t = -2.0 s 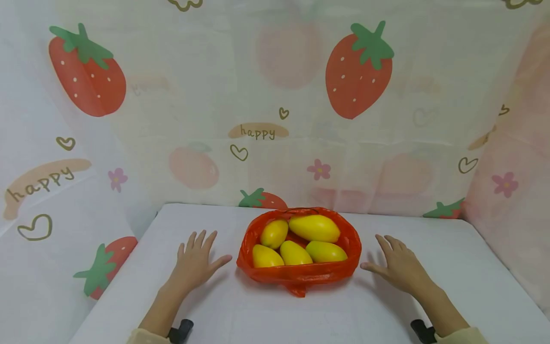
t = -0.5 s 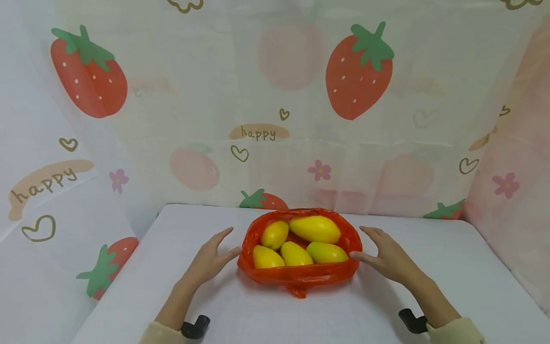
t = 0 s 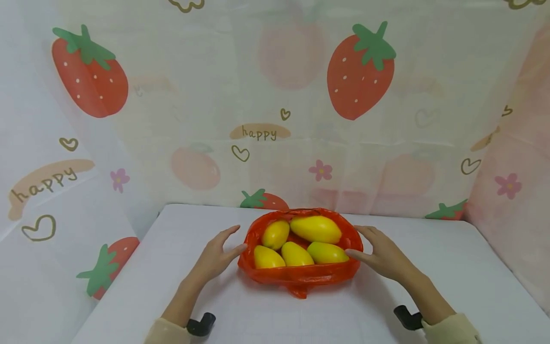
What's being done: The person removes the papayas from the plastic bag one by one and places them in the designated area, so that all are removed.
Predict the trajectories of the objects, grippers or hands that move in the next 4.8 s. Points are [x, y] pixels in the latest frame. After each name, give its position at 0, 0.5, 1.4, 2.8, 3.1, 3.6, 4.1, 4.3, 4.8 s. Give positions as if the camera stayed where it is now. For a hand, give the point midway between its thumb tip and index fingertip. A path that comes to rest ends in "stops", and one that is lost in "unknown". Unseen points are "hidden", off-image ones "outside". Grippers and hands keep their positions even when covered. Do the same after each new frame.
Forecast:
left hand: [244, 230] [248, 227] [256, 223] stops
right hand: [340, 235] [334, 234] [321, 238] [316, 251] [314, 251] [315, 249] [316, 247] [316, 245] [319, 241]

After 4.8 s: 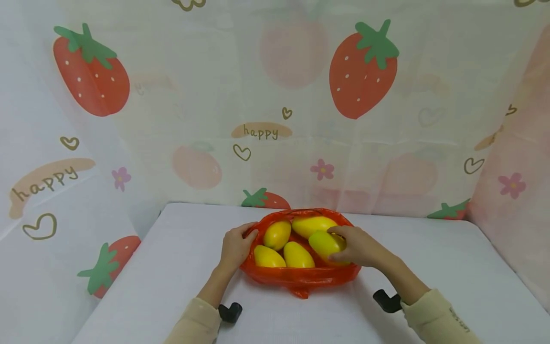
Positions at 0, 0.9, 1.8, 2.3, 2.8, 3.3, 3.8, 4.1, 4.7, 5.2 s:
yellow-green papaya: [328, 246] [337, 238] [345, 227] [351, 219] [361, 213] [368, 213] [373, 218] [373, 221] stops
right hand: [320, 241] [327, 232] [335, 220] [341, 211] [349, 205] [356, 206] [360, 211] [361, 213] stops

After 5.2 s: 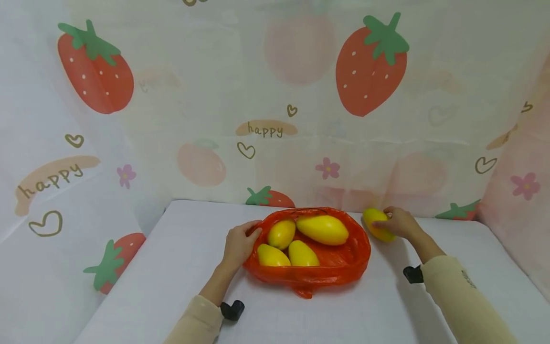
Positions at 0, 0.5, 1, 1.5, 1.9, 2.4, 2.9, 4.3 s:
right hand: [368, 216] [366, 216] [366, 206] [360, 205] [352, 210] [338, 214] [328, 218] [306, 233]

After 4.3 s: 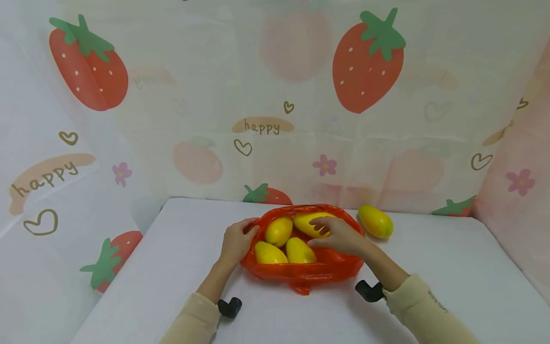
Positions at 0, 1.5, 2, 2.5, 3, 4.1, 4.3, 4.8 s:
right hand: [303, 231] [290, 248] [292, 250] [291, 249] [293, 246] [298, 241] [298, 240] [301, 237]

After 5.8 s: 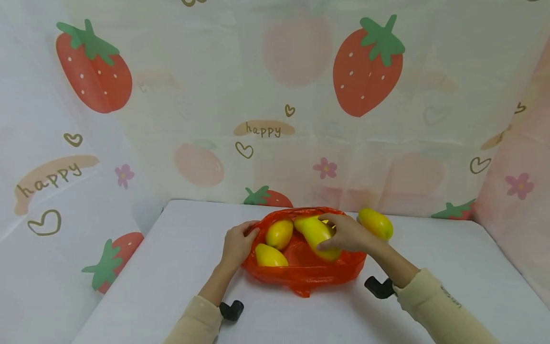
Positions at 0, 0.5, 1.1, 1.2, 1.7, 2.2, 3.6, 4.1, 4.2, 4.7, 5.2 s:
yellow papaya: [321, 239] [330, 233] [338, 226] [340, 225] [345, 220] [351, 213] [375, 200] [384, 198] [386, 197] [394, 200] [401, 208]
right hand: [311, 229] [319, 223] [326, 217] [328, 216] [333, 213] [339, 205] [361, 194] [370, 191] [371, 190] [379, 193] [386, 200]

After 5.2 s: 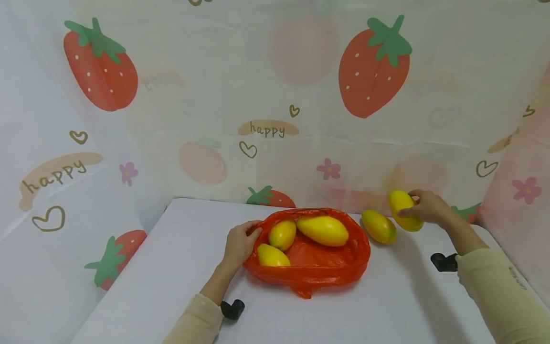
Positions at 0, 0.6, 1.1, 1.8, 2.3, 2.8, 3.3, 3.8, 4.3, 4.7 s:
yellow papaya: [406, 210] [407, 216] [408, 220] [406, 226] stops
right hand: [390, 202] [394, 208] [396, 213] [395, 217] [395, 216] [396, 215] [402, 213] [402, 204] [379, 203] [359, 205]

